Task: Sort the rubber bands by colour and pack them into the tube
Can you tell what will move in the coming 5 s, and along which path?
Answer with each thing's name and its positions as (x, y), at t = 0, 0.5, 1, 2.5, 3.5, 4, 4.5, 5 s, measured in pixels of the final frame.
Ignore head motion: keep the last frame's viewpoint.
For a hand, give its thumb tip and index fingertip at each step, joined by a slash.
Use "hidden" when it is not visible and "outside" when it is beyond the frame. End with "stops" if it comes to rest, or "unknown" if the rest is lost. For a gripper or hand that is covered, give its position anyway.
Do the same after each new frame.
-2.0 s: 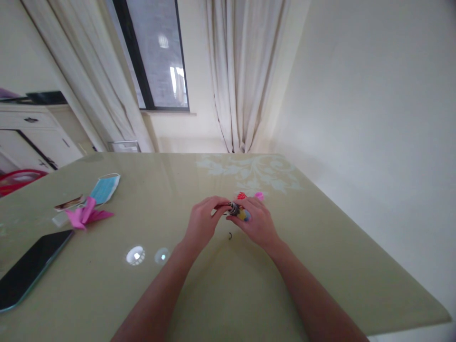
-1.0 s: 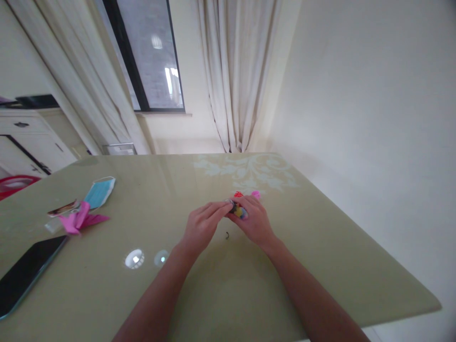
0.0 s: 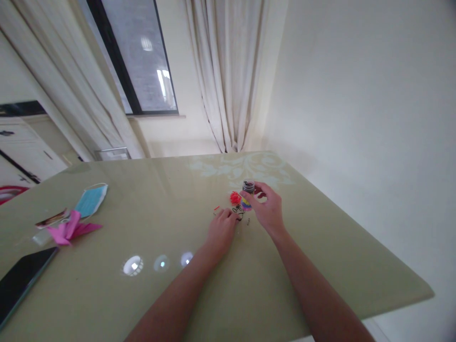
clear tube of coloured rubber bands: (247, 196) (243, 200) (233, 213) (238, 208) (244, 198) (244, 198) (244, 198) (241, 202)
black rubber band: (223, 236) (223, 236) (223, 236) (223, 236) (223, 236) (223, 236) (223, 237) (223, 224)
left hand: (236, 220)/(239, 219) (215, 205)/(219, 206) (217, 204)/(223, 201) (220, 210)/(231, 200) (215, 214)/(217, 215) (224, 223)/(225, 226) (222, 233)/(226, 237) (219, 222)/(222, 227)
right hand: (243, 191)/(248, 184) (233, 201)/(238, 193) (222, 219)/(226, 206) (224, 212)/(228, 201) (233, 200)/(240, 191) (234, 199)/(240, 191) (234, 199)/(240, 191) (232, 203)/(236, 195)

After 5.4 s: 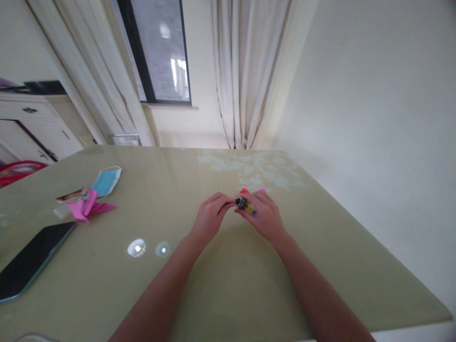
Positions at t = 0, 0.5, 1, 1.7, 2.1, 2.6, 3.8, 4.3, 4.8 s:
clear tube of coloured rubber bands: (247, 206) (246, 207) (249, 201) (268, 190) (268, 192) (263, 193) (257, 199) (258, 200) (264, 193)
bunch of black rubber bands: hidden hidden hidden (249, 209) (243, 213) (244, 195) hidden hidden hidden
left hand: (233, 202)/(236, 205) (231, 207)/(240, 204) (229, 207)/(242, 193) (247, 211)/(250, 212) (241, 217)/(246, 210) (244, 196)/(246, 199) (245, 190)/(249, 194) (245, 197)/(251, 196) (243, 191)/(247, 190)
right hand: (237, 209)/(239, 197) (235, 208)/(237, 198) (238, 200)/(243, 192) (268, 182)/(270, 181) (267, 184)/(270, 183) (257, 190)/(263, 184) (247, 198)/(251, 189) (248, 198)/(250, 190) (254, 192)/(261, 185)

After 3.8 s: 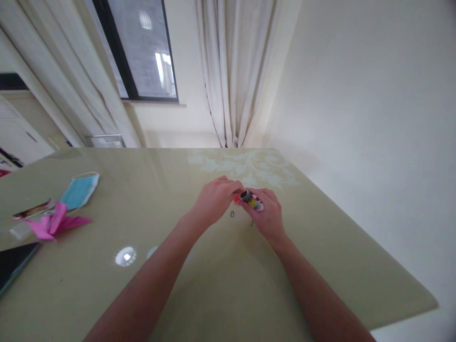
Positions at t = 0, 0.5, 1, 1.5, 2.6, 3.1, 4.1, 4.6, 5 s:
clear tube of coloured rubber bands: (251, 200) (252, 202) (258, 194) (259, 193) (259, 194) (258, 194) (251, 198) (248, 200) (245, 203)
left hand: (238, 192)/(243, 196) (238, 200)/(245, 198) (236, 193)/(240, 191) (237, 209)/(240, 213) (248, 227)/(254, 229) (245, 207)/(249, 208) (239, 191)/(241, 192) (239, 190)/(246, 196) (242, 193)/(249, 195)
right hand: (240, 200)/(244, 190) (241, 200)/(243, 192) (248, 194)/(254, 186) (253, 190)/(259, 183) (254, 190)/(259, 183) (250, 191)/(256, 185) (241, 198)/(245, 190) stops

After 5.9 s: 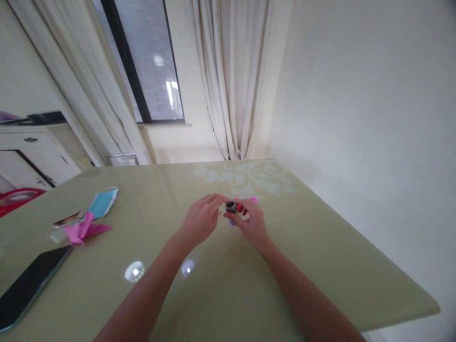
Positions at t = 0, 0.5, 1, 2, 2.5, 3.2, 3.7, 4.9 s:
clear tube of coloured rubber bands: (232, 212) (228, 217) (205, 215) (210, 218) (211, 217) (213, 219) (215, 225) (211, 220)
left hand: (213, 209)/(230, 204) (217, 220)/(220, 205) (209, 221)/(206, 208) (207, 224)/(210, 208) (205, 224)/(213, 211) (207, 226)/(216, 212) (212, 230)/(222, 218) (208, 226)/(212, 211)
right hand: (225, 212)/(230, 203) (222, 217)/(225, 206) (241, 202)/(240, 200) (232, 206)/(232, 204) (227, 216)/(221, 215) (223, 218)/(227, 217) (223, 223)/(229, 217) (241, 207)/(238, 207)

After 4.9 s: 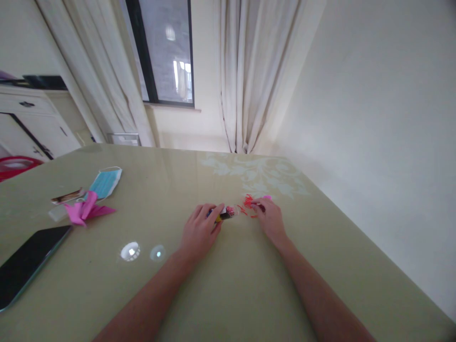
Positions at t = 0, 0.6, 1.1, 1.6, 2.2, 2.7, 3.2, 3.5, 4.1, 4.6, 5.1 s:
left hand: (218, 220)/(224, 206) (219, 220)/(225, 206) (219, 222)/(228, 207) (218, 222)/(228, 209) (221, 223)/(230, 211) (222, 223)/(232, 213) (222, 221)/(228, 208) (218, 216)/(221, 202) (218, 216)/(221, 202) (217, 217)/(221, 202) (215, 218)/(223, 206)
right hand: (253, 204)/(249, 204) (252, 201)/(251, 200) (239, 212)/(242, 211) (240, 213)/(236, 214) (238, 214)/(244, 211) (238, 217)/(245, 218) (244, 214)/(245, 213) (246, 233)/(247, 234) (246, 210)/(245, 210) (248, 208)/(244, 207) (246, 205)/(245, 205)

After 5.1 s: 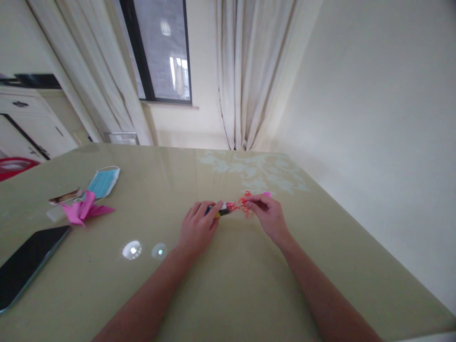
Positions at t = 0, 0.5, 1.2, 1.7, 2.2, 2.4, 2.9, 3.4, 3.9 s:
clear tube of coloured rubber bands: (221, 210) (223, 212) (221, 211) (225, 214) (227, 219) (229, 218) (247, 208) (273, 196) (272, 197)
left hand: (215, 216)/(222, 203) (217, 216)/(227, 206) (214, 216)/(223, 204) (219, 218)/(228, 207) (225, 223)/(235, 215) (226, 224)/(232, 210) (236, 212)/(235, 200) (241, 215)/(239, 209) (245, 212)/(248, 201)
right hand: (246, 202)/(244, 202) (237, 211)/(240, 210) (239, 217)/(237, 202) (238, 213)/(244, 207) (235, 220)/(236, 211) (239, 215)/(237, 210) (248, 204)/(249, 200) (275, 186)/(275, 186) (272, 188)/(273, 189)

